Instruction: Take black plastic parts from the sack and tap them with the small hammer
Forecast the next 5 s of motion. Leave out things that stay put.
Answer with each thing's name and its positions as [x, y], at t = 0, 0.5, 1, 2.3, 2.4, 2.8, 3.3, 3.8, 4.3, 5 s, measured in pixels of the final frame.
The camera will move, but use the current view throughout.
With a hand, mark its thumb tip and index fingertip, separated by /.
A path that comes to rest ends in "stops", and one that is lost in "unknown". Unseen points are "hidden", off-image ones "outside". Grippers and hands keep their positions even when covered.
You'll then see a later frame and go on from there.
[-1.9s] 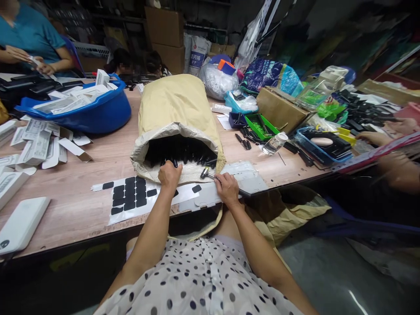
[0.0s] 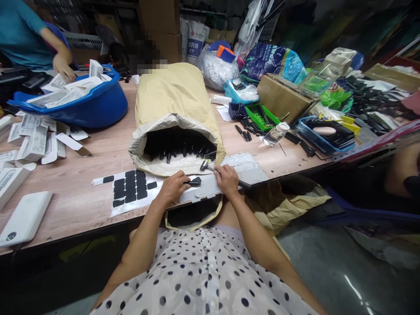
small metal hammer: [215, 170] [217, 173] [211, 187] [210, 187] [210, 186] [212, 185] [207, 191] [207, 190] [221, 175] [220, 173]
black plastic part: [193, 184] [193, 182] [191, 184] [192, 183] [193, 183] [193, 182] [190, 182] [191, 183] [195, 182] [201, 216]
left hand: [187, 185]/[191, 182] [191, 187]/[194, 182] [191, 186]/[192, 182] [191, 187]/[193, 185] [191, 187]/[193, 185] [190, 186]/[193, 183] [190, 187]/[191, 185] [190, 186]/[193, 184] [190, 183]/[194, 182] [199, 218]/[200, 218]
right hand: [215, 171]/[213, 169] [217, 173]/[212, 171] [211, 186]/[206, 184] [210, 186]/[205, 182] [211, 186]/[206, 181] [213, 185]/[207, 182] [205, 190]/[199, 184] [207, 190]/[201, 184] [221, 176]/[217, 171] [220, 175]/[217, 170]

